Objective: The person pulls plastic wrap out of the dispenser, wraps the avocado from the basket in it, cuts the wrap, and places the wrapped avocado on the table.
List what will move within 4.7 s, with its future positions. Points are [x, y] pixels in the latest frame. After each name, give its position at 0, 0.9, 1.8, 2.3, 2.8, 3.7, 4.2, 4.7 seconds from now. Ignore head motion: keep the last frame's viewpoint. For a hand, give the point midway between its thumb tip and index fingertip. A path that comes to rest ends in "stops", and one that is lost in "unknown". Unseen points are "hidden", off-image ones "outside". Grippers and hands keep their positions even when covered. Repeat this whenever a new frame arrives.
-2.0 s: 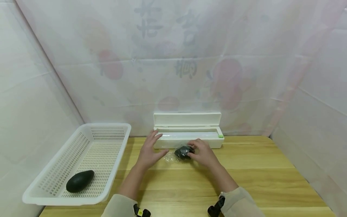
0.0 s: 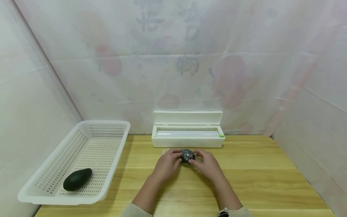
left hand: [187, 158] [187, 157] [186, 160] [190, 160] [189, 157] [194, 159] [191, 161] [190, 158]
right hand: [196, 157] [197, 164] [193, 166] [191, 166] [194, 163] [194, 158] [198, 153] [198, 152]

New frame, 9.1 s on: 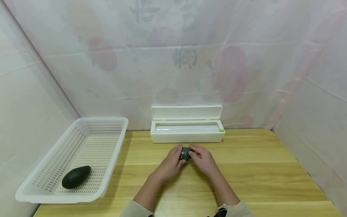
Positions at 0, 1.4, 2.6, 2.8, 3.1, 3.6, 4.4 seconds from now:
avocado in plastic wrap: [185, 154] [181, 151] [183, 149] [187, 153] [195, 156] [228, 151] [231, 133]
left hand: [189, 153] [187, 150] [182, 147] [186, 150] [193, 153] [187, 149] [162, 127]
right hand: [194, 150] [193, 151] [195, 152] [196, 155] [205, 158] [239, 152] [240, 133]

